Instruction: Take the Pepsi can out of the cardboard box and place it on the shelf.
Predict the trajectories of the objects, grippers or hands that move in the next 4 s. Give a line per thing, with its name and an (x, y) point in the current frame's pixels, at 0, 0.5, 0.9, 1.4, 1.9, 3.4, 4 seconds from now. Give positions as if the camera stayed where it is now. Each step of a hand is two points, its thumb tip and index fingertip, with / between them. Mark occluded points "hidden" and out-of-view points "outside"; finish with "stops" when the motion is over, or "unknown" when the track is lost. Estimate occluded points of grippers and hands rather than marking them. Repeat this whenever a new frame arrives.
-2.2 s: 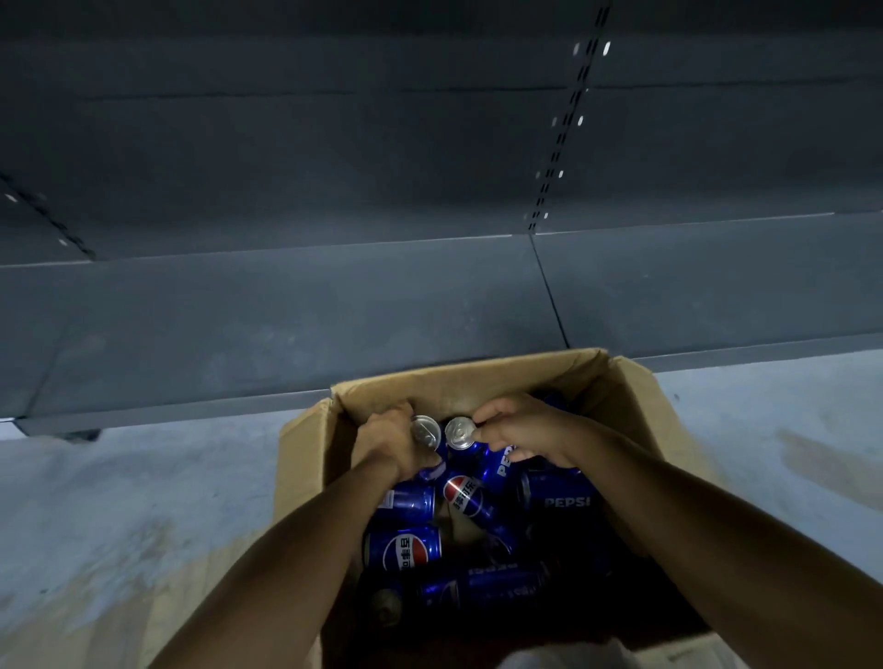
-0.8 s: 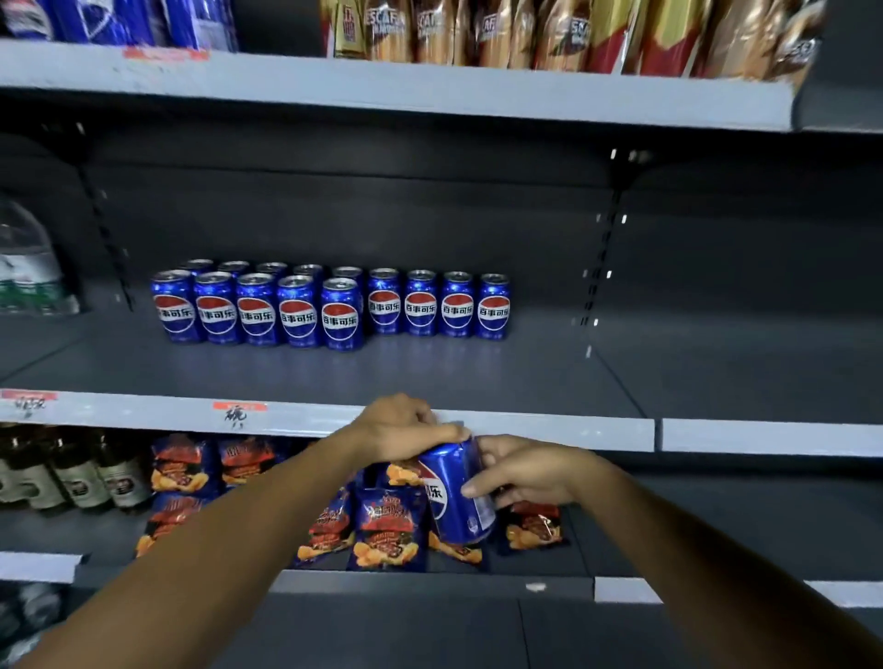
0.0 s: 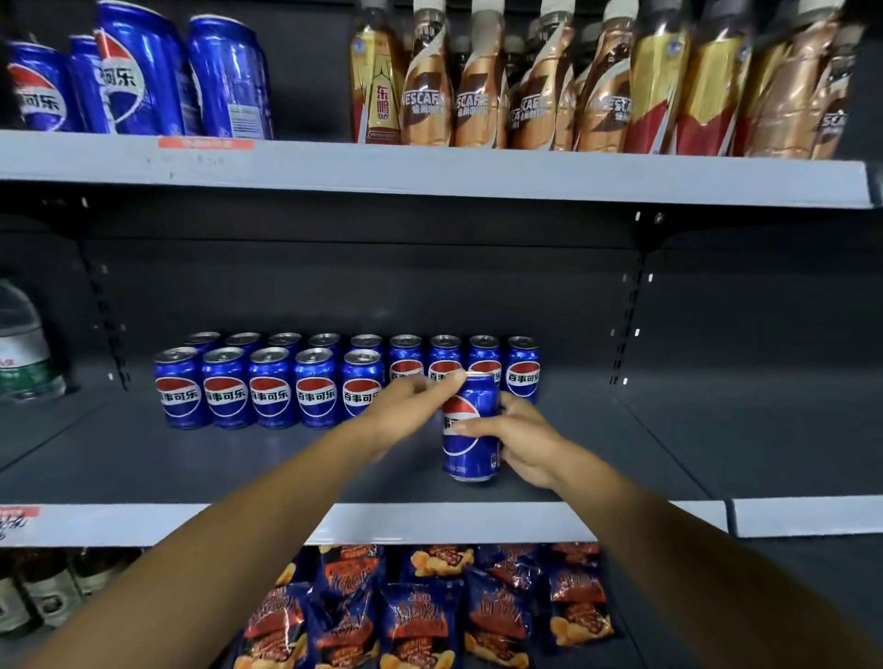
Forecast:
blue Pepsi can: (470, 428) (435, 387) (407, 392) (402, 398) (402, 394) stops
left hand: (468, 372)/(452, 399) (455, 430)/(444, 402) (423, 440)/(402, 407) (393, 457)/(380, 425) (398, 447)/(387, 411) (393, 450)/(392, 419) (445, 455)/(437, 421)
right hand: (449, 430)/(456, 399) (426, 401)/(430, 371) (394, 426)/(406, 392) (395, 425)/(406, 393) (396, 424)/(406, 391) (407, 429)/(427, 401) (461, 447)/(466, 425)

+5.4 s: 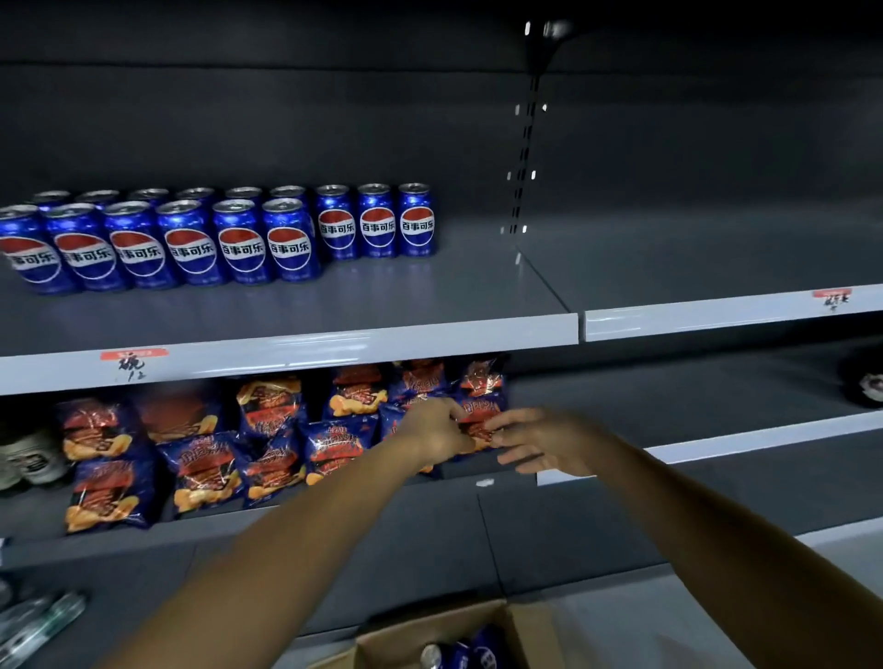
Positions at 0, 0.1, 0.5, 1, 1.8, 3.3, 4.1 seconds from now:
blue Pepsi can: hidden hidden hidden hidden outside outside (425, 663)
left hand: (476, 443)/(467, 419) (461, 460)/(452, 437) (402, 565)/(394, 538) (408, 658)/(400, 639) outside outside (418, 616)/(414, 650)
right hand: (491, 438)/(481, 428) (481, 456)/(472, 446) (445, 556)/(438, 552) (450, 637)/(446, 632) outside outside outside/(430, 646)

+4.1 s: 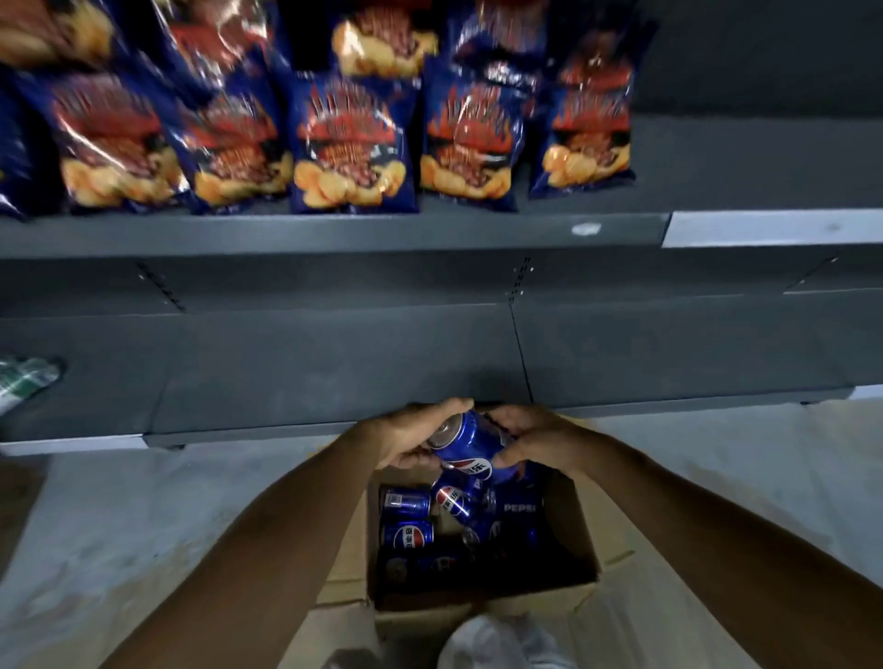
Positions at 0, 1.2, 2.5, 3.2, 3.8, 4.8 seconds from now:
blue Pepsi can: (473, 447) hidden hidden hidden outside outside

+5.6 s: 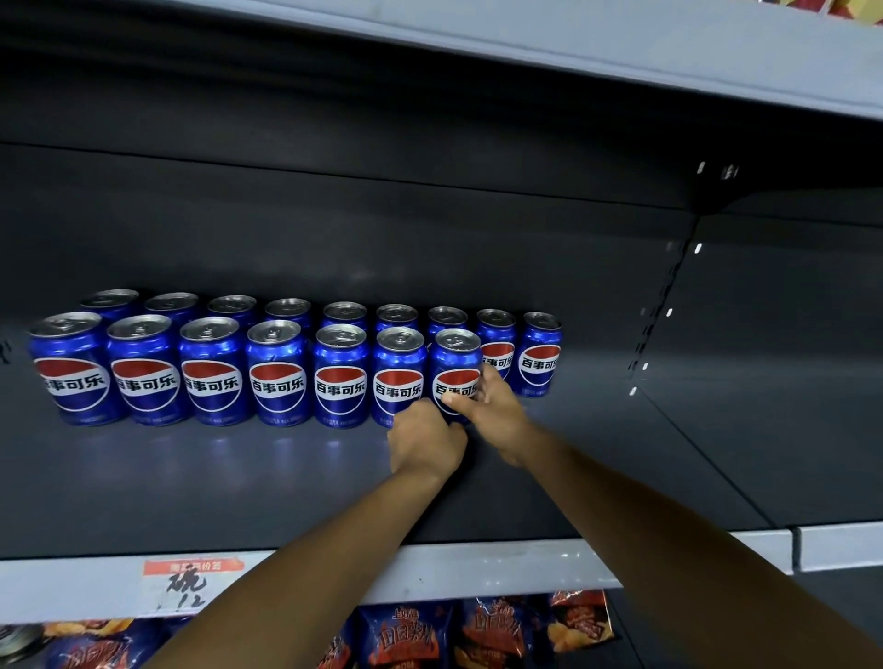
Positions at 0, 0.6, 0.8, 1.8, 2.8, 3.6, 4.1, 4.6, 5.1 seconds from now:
left hand: (451, 420)/(433, 413) (454, 424)/(435, 414) (454, 423)/(435, 413) (462, 440)/(451, 438) (676, 594)/(691, 592) outside outside outside outside
right hand: (443, 398)/(458, 363) (438, 397)/(458, 363) (437, 397)/(458, 363) (457, 430)/(480, 399) (695, 604)/(677, 586) outside outside outside outside

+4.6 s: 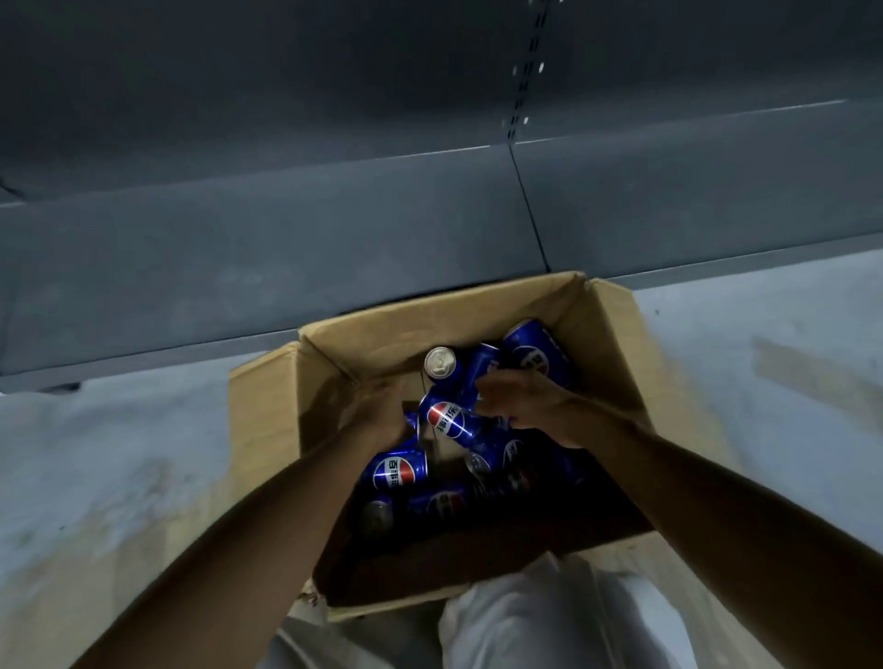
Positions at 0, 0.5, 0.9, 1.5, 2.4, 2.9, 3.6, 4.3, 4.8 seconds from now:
blue Pepsi can: (400, 422) (392, 425) (389, 426) (396, 428) (407, 413) (299, 183) hidden hidden hidden
left hand: (405, 419)/(403, 382) (419, 437)/(412, 392) (413, 440)/(406, 398) (410, 444)/(401, 391) (415, 422)/(408, 368) (409, 346)/(372, 228) unknown
right hand: (473, 403)/(473, 390) (437, 419)/(433, 405) (432, 418)/(426, 405) (442, 413)/(437, 402) (455, 405)/(450, 381) (492, 310)/(456, 218) unknown

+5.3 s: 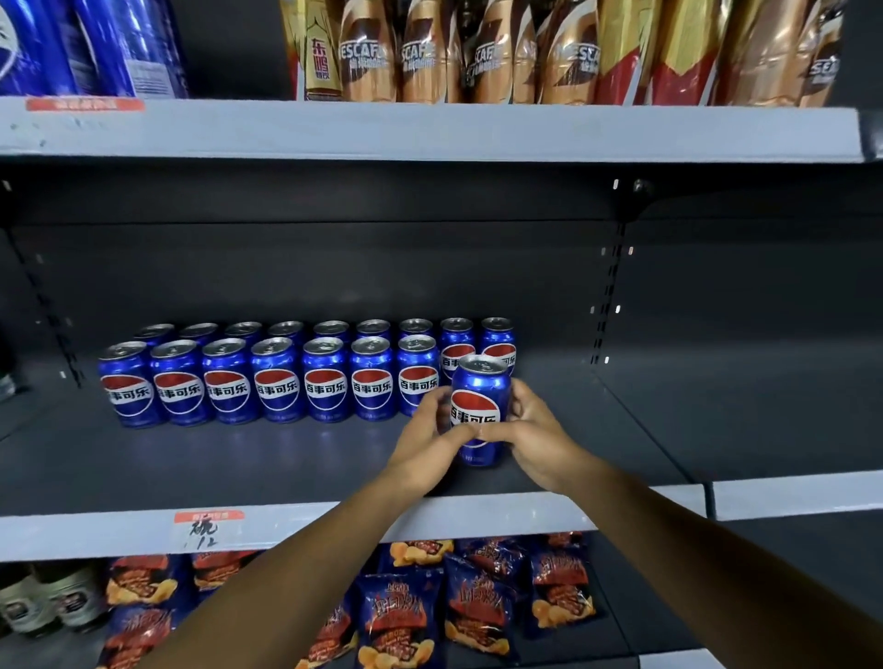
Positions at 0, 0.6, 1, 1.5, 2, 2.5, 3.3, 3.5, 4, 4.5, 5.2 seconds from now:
blue Pepsi can: (479, 411) (485, 384) (471, 384) (467, 378) stops
left hand: (477, 424)/(464, 387) (505, 422)/(471, 389) (483, 416)/(459, 393) (468, 427)/(458, 399) (465, 423)/(459, 402) (462, 422)/(454, 399) (460, 431)/(454, 409) (460, 428)/(453, 414) (466, 435)/(453, 418) (450, 450)/(442, 415) (517, 572)/(522, 529)
right hand: (471, 436)/(477, 384) (477, 413)/(481, 369) (463, 414)/(471, 369) (454, 402)/(471, 359) (456, 396)/(470, 361) (455, 397)/(468, 366) (449, 406)/(483, 378) (457, 423)/(484, 388) (475, 434)/(488, 404) (484, 454)/(487, 419) (540, 582)/(519, 545)

